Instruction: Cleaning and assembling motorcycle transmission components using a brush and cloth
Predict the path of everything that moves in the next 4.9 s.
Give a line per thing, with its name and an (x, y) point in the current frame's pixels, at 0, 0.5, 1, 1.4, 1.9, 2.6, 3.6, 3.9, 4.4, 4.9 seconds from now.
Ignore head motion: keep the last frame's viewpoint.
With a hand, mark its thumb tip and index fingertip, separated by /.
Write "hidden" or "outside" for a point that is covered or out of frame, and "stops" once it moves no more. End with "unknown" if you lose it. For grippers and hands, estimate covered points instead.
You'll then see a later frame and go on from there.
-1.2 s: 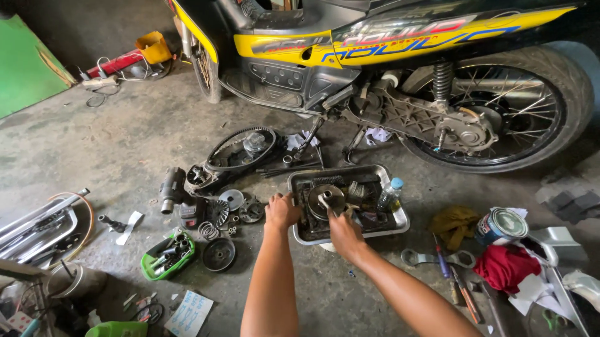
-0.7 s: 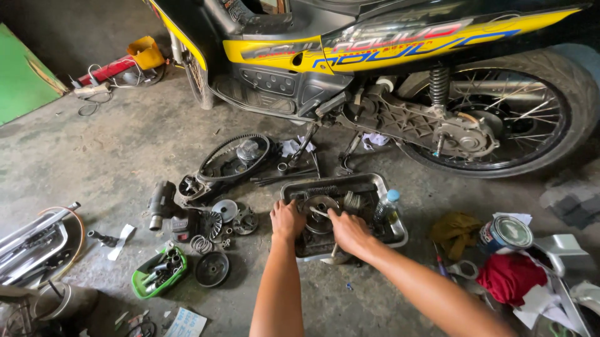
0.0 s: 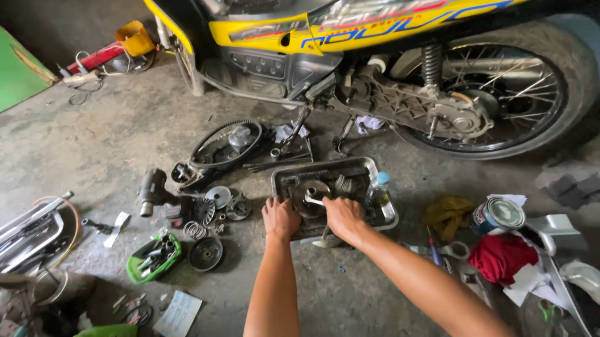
white toothbrush: (316, 201) (325, 200) (331, 192) (328, 203) (323, 207) (319, 204) (313, 199) (314, 202) (315, 198) (314, 204)
left hand: (298, 214)/(292, 206) (301, 208)/(295, 201) (306, 207)/(301, 202) (305, 205)/(303, 202) (302, 204)/(303, 200) (290, 206)/(290, 201) stops
right hand: (331, 207)/(327, 207) (341, 200)/(337, 201) (340, 202)/(339, 203) (326, 217)/(329, 213) (319, 218)/(321, 218) (332, 215)/(329, 210) (323, 218)/(323, 204) (324, 224)/(326, 212) (320, 223)/(326, 209) (324, 227)/(328, 216)

